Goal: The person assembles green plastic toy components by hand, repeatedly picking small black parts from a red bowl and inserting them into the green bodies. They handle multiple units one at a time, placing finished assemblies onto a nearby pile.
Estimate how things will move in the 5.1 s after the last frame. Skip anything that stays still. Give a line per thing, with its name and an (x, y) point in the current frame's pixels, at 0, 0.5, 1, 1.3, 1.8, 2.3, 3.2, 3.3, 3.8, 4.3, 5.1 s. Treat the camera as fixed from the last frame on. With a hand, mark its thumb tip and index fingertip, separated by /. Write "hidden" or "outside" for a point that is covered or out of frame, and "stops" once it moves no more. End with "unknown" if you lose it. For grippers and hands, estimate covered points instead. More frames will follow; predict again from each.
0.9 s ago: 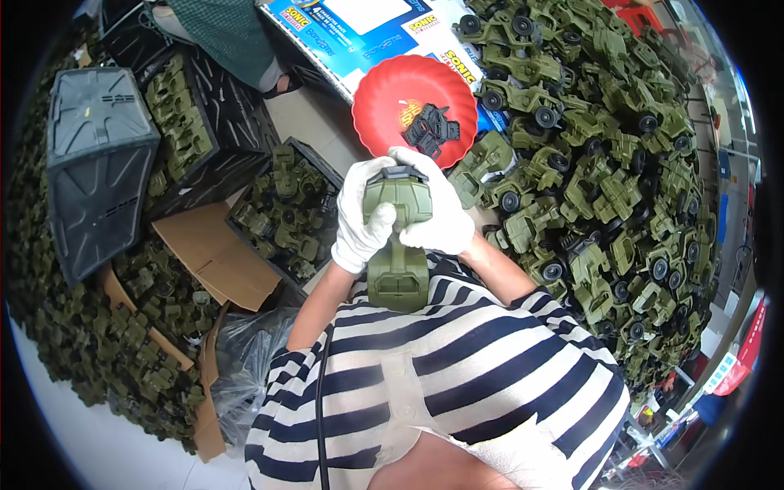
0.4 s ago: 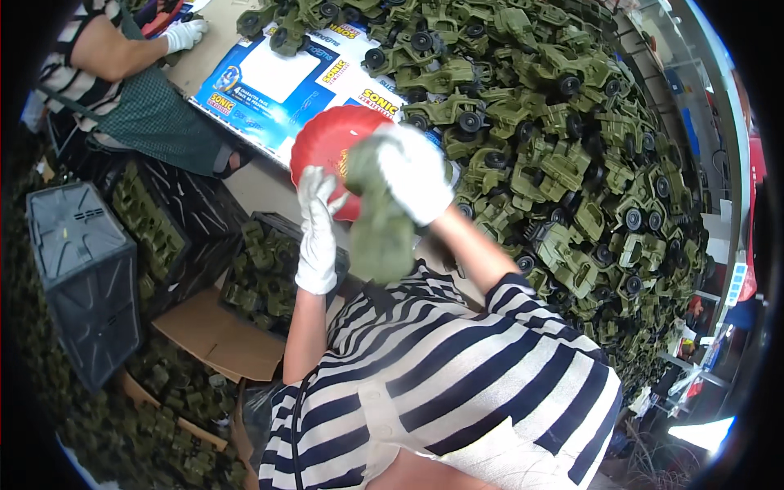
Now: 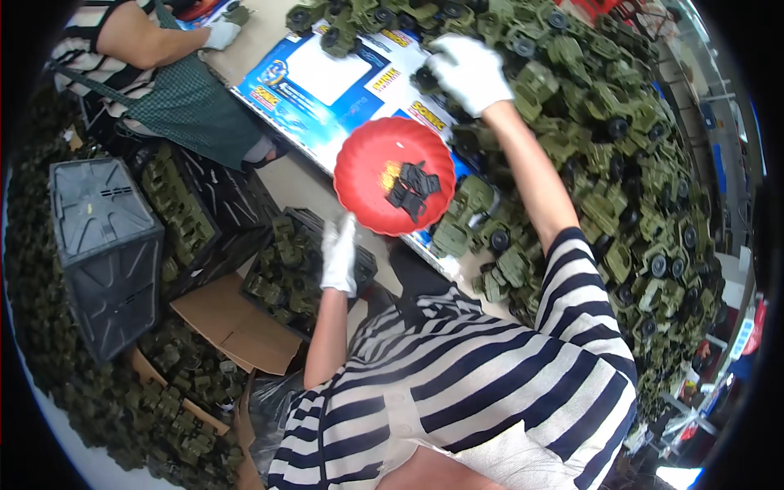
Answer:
green toy jeep: (349, 27) (342, 23) (384, 222) (362, 298) (358, 306) (363, 307) (373, 298) (374, 297) (377, 294) (382, 293) (388, 294)
small black plastic part: hidden hidden hidden (402, 198) (415, 130) (380, 238) (379, 226) (379, 226) (381, 227) (383, 228) (372, 246)
left hand: (350, 216)/(344, 212) (346, 247)/(339, 242) (374, 251)/(326, 190) (380, 304)/(360, 241) (378, 300)/(362, 251) (378, 305)/(377, 255) (373, 298)/(379, 258) (372, 296)/(378, 256) (375, 295)/(382, 258) (379, 294)/(383, 253) (352, 254)/(360, 238)
right hand: (435, 63)/(438, 44) (319, 49)/(347, 41) (421, 198)/(401, 202) (402, 203)/(404, 207) (416, 139)/(417, 131) (395, 249)/(373, 230) (399, 237)/(374, 220) (400, 236)/(375, 220) (400, 234)/(376, 221) (398, 234)/(379, 219) (377, 265)/(375, 237)

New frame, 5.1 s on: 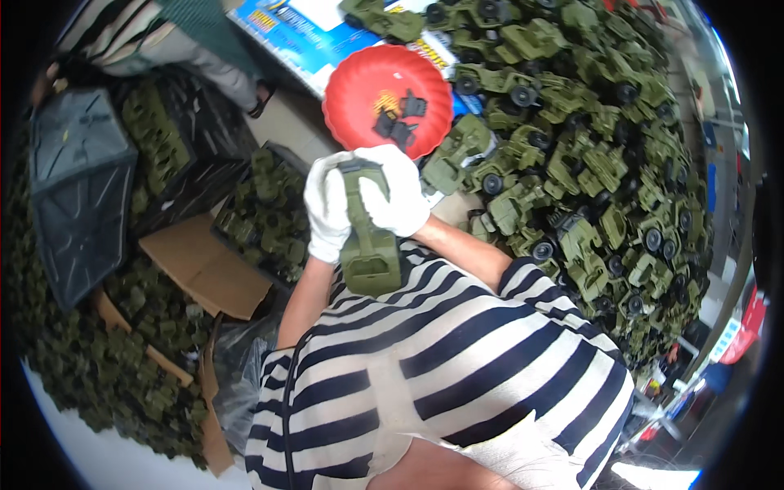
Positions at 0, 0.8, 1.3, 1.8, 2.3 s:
green toy jeep: (369, 225) (508, 85) (508, 85) (409, 122) (408, 6)
green toy jeep: (383, 18) (376, 11) (339, 25) (355, 211) (337, 213)
left hand: (335, 171)/(345, 157) (340, 144)/(331, 139) (294, 155)/(303, 153) (365, 213)/(351, 161) (338, 205)/(328, 175)
right hand: (361, 185)/(363, 154) (386, 31)/(401, 9) (375, 33)/(372, 24) (425, 132)/(399, 96) (420, 27)/(425, 8)

